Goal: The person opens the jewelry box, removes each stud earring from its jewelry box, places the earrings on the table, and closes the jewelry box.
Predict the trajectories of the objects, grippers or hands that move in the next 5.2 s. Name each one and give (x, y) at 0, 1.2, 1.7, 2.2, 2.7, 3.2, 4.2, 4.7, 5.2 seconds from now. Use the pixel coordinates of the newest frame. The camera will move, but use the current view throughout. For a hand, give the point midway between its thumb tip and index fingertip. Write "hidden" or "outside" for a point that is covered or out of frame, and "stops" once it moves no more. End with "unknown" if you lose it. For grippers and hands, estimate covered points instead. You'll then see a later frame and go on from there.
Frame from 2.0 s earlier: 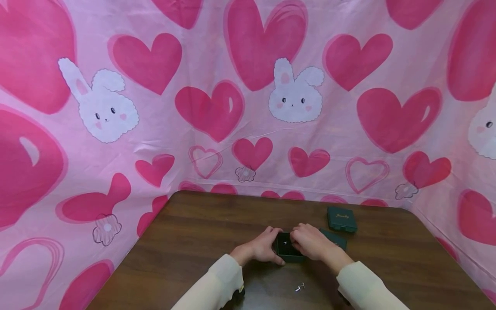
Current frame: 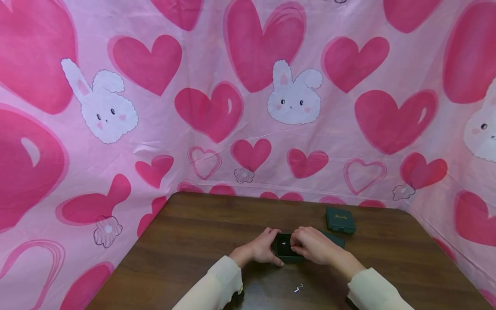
right hand: (293, 253) (296, 267) (294, 278) (296, 286) (296, 273) (293, 259) (287, 246) (285, 249) (285, 251)

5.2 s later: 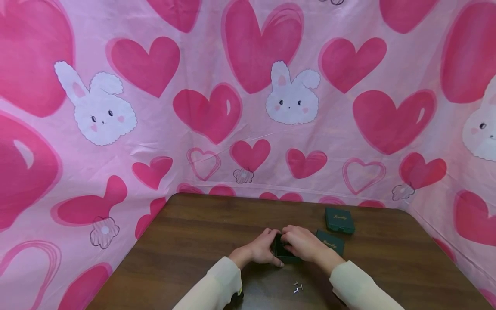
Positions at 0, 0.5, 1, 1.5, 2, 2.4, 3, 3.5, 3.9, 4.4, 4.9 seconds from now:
right hand: (284, 251) (283, 251) (285, 251) (287, 251) (289, 251) (291, 254) (294, 256) (296, 255) (297, 255) (298, 257) (298, 260)

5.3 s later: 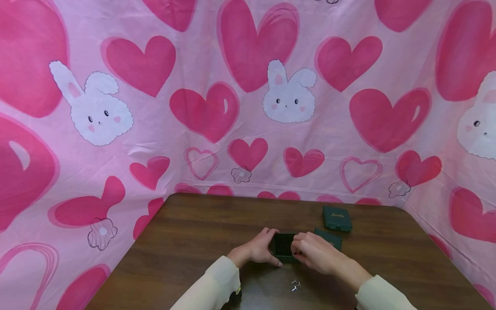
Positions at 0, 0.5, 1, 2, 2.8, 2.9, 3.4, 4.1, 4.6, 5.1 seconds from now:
right hand: (295, 261) (296, 262) (294, 266) (292, 280) (291, 286) (290, 285) (291, 274) (297, 260) (307, 251) (317, 251)

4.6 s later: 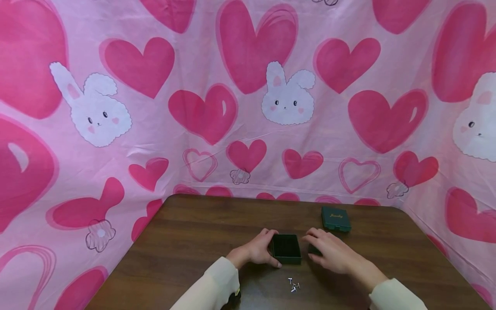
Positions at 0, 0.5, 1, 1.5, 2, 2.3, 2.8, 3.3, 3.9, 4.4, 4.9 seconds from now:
green jewelry box lid with gold lettering: (324, 245) (324, 245) (324, 245) (325, 245) (321, 244) (319, 242) (314, 243) (307, 246) (300, 245) (295, 244) (288, 243)
right hand: (306, 252) (316, 251) (322, 253) (325, 252) (321, 248) (319, 246) (313, 247) (306, 249) (298, 249) (294, 248) (288, 248)

